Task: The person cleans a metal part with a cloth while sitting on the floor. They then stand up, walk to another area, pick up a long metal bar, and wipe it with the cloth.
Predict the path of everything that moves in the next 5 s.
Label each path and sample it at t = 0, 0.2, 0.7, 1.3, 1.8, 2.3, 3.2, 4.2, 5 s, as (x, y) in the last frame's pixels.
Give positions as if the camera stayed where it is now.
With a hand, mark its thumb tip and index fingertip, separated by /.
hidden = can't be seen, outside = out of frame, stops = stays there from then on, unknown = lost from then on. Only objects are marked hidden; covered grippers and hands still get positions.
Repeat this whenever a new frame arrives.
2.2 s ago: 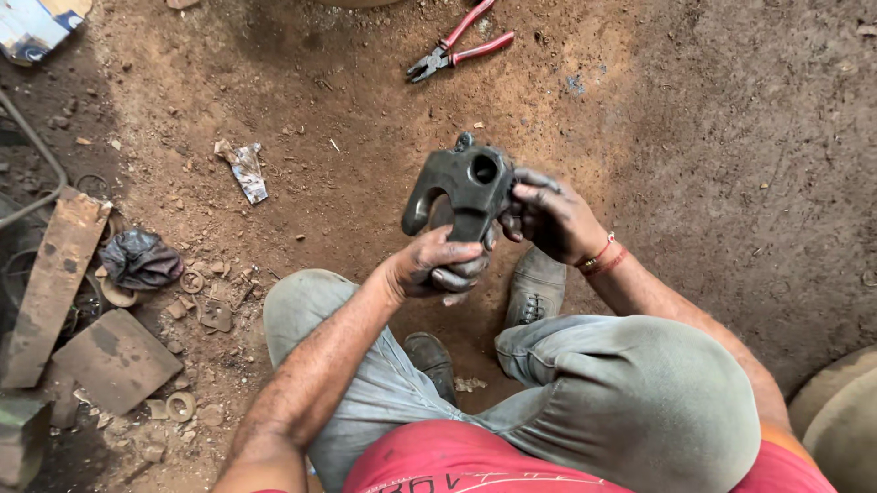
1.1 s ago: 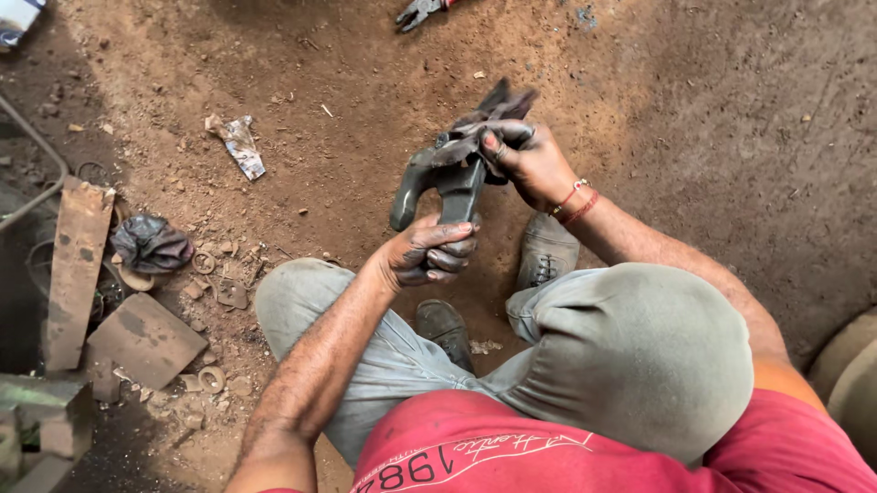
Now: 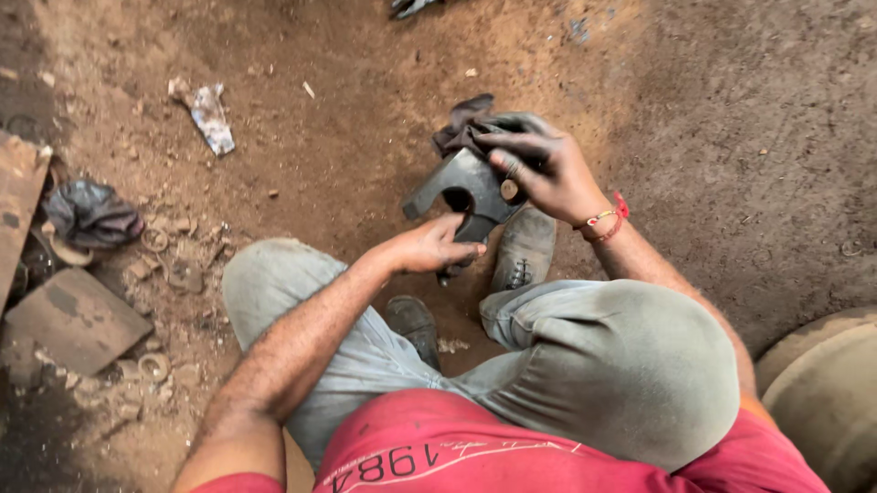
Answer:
hook-shaped grey metal part: (469, 185) (469, 182) (482, 198) (472, 183) (477, 184) (470, 194) (474, 192) (455, 185) (456, 197)
dark greasy wiping cloth: (469, 129) (469, 133) (488, 143) (553, 166) (506, 129) (497, 157) (519, 155) (530, 130) (512, 189)
left hand: (485, 250)/(475, 248) (482, 252)/(474, 249) (493, 267)/(492, 263) (483, 249)/(474, 247) (423, 193)/(427, 163) (425, 199)/(425, 165) (423, 196)/(422, 164) (461, 235)/(462, 209) (456, 253)/(450, 237)
right hand: (503, 157)/(492, 131) (501, 168)/(483, 145) (523, 198)/(497, 169) (581, 162)/(564, 148) (547, 145)/(531, 126) (513, 199)/(516, 187) (532, 159)/(536, 155) (534, 186)/(530, 153) (506, 183)/(498, 172)

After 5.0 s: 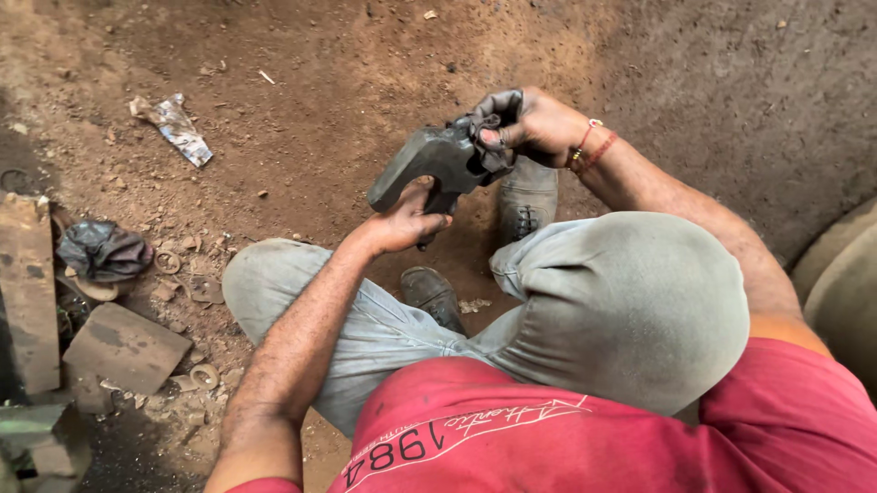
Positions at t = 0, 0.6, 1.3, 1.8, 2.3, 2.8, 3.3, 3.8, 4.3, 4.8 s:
hook-shaped grey metal part: (436, 160) (437, 148) (418, 150) (450, 140) (447, 143) (428, 124) (453, 133) (429, 137) (391, 137) (382, 131)
dark greasy wiping cloth: (489, 140) (492, 131) (438, 110) (504, 91) (471, 102) (481, 152) (495, 47) (495, 97) (475, 131) (453, 111)
left hand: (447, 219)/(440, 203) (454, 216)/(453, 208) (447, 186)/(456, 186) (474, 214)/(473, 203) (467, 212)/(464, 204) (457, 196)/(455, 184) (470, 215)/(472, 206) (462, 170)/(464, 170) (393, 120)/(393, 133) (378, 107)/(367, 118)
right hand: (480, 135)/(471, 125) (456, 99)/(452, 90) (442, 117)/(435, 96) (511, 70)/(504, 61) (470, 139)/(455, 116) (488, 140)/(477, 122) (507, 64)/(519, 9) (513, 67)/(509, 53) (464, 126)/(462, 98) (424, 152)/(390, 140)

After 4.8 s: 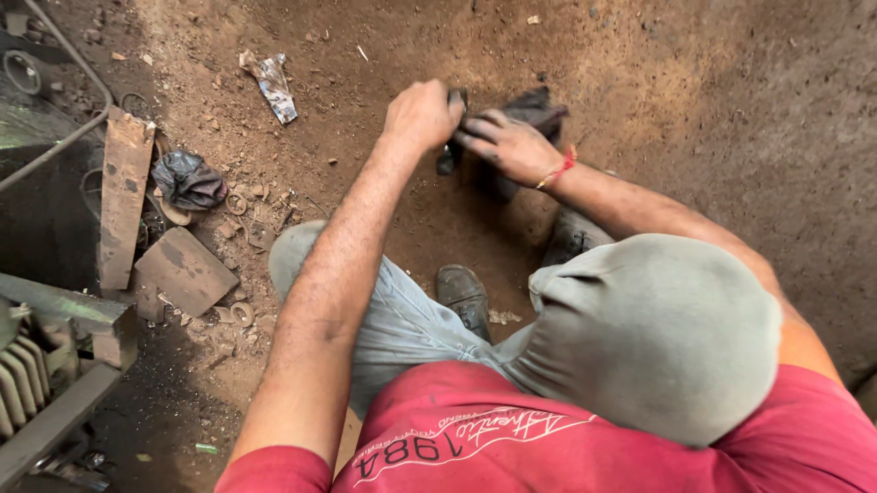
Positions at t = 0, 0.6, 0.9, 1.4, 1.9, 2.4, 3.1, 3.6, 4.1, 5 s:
dark greasy wiping cloth: (528, 120) (477, 176) (523, 160) (496, 133) (511, 163) (509, 167) (513, 122) (477, 144) (530, 103) (509, 108)
left hand: (454, 102)/(441, 110) (451, 122)/(439, 120) (432, 103)/(424, 115) (417, 109)/(412, 126) (419, 121)/(413, 139) (414, 111)/(412, 123) (399, 113)/(412, 122) (410, 113)/(405, 125) (421, 137)/(411, 159) (430, 157)/(431, 170)
right hand: (488, 154)/(458, 136) (463, 159)/(449, 152) (522, 136)/(513, 122) (483, 131)/(470, 107) (499, 144)/(494, 129) (495, 156)/(491, 144) (500, 111)/(495, 91) (487, 123)/(478, 105) (548, 74)/(544, 53) (519, 115)/(512, 98)

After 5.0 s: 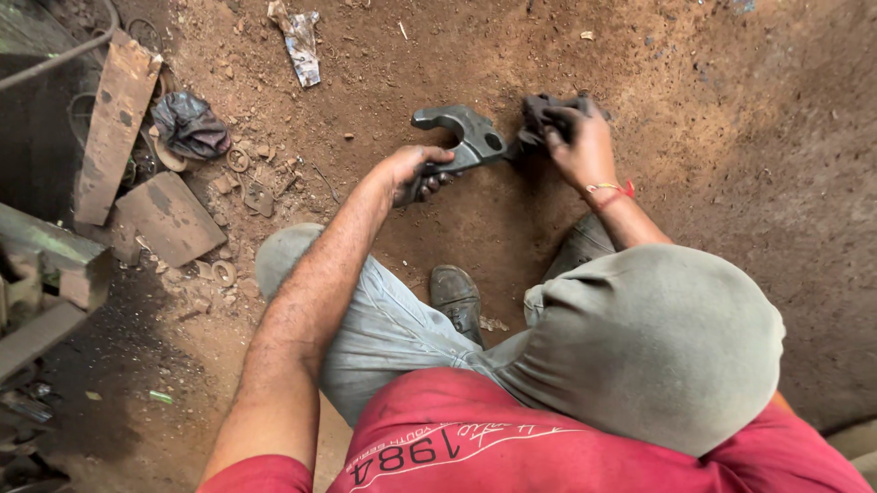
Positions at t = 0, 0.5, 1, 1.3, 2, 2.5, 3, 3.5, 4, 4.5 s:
hook-shaped grey metal part: (469, 137) (442, 141) (442, 148) (436, 148) (440, 153) (430, 162) (427, 246) (443, 213) (408, 243) (387, 252)
dark greasy wiping cloth: (543, 123) (561, 115) (556, 113) (601, 75) (601, 97) (610, 83) (599, 137) (576, 152) (572, 160) (694, 96)
left hand: (452, 156)/(451, 169) (447, 146)/(453, 166) (451, 174)/(443, 179) (452, 170)/(441, 178) (456, 170)/(432, 172) (460, 168)/(445, 178) (481, 214)/(471, 208) (454, 219)/(442, 209) (463, 210)/(451, 199) (479, 191)/(464, 187)
right hand: (552, 133)/(548, 114) (583, 114)/(583, 96) (578, 136)/(568, 106) (611, 117)/(618, 81) (595, 121)/(623, 45) (592, 109)/(584, 87) (608, 110)/(622, 95) (579, 124)/(593, 110) (572, 127)/(585, 113) (699, 68)/(718, 45)

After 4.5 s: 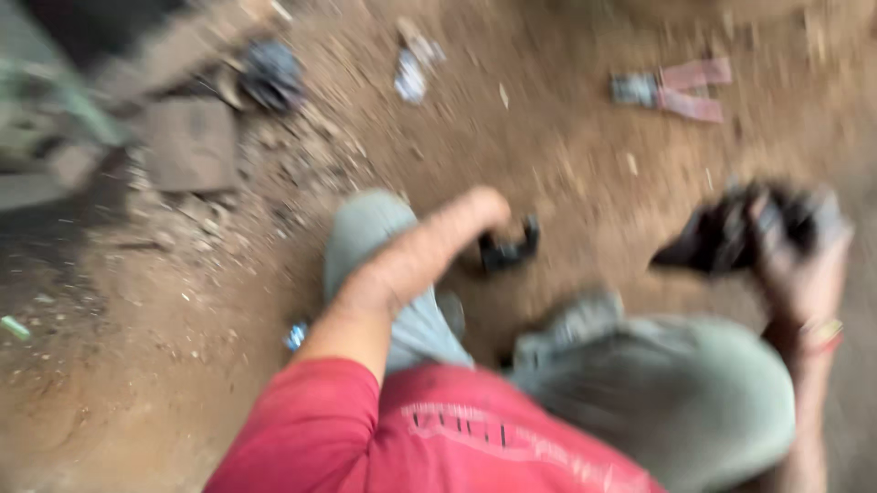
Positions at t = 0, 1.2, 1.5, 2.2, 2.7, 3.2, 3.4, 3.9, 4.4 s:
hook-shaped grey metal part: (511, 251) (579, 174) (578, 174) (580, 177) (599, 124) outside outside outside outside
dark greasy wiping cloth: (733, 233) (697, 224) (692, 215) (691, 213) (682, 220) (661, 316) (627, 340) outside hidden
left hand: (507, 242)/(491, 233) (553, 187)/(535, 179) (552, 187)/(536, 183) (556, 193)/(535, 182) (562, 132)/(549, 145) outside outside (162, 461)/(134, 454) (25, 314)/(57, 334)
right hand: (744, 217)/(757, 208) (708, 190)/(745, 188) (676, 200)/(724, 189) (676, 201)/(723, 188) (666, 212)/(706, 198) (649, 300)/(673, 285) (628, 325)/(645, 313) outside unknown

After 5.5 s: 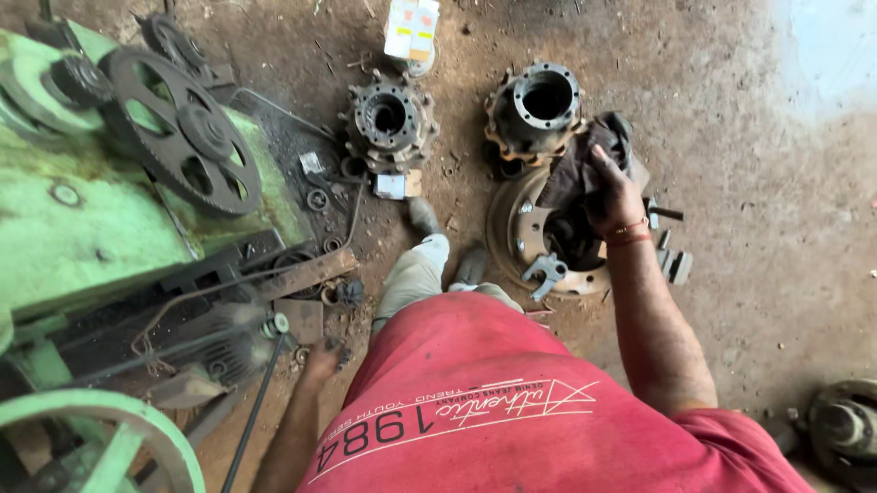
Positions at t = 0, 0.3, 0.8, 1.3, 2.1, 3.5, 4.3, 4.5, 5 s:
dark greasy wiping cloth: (589, 162) (577, 142) (591, 67) outside outside outside outside outside outside
left hand: (348, 335)/(348, 338) (341, 260)/(335, 259) (321, 143)/(327, 145) outside outside outside outside outside outside
right hand: (599, 151)/(593, 131) (582, 120)/(600, 101) (597, 48)/(623, 40) outside outside outside outside outside outside

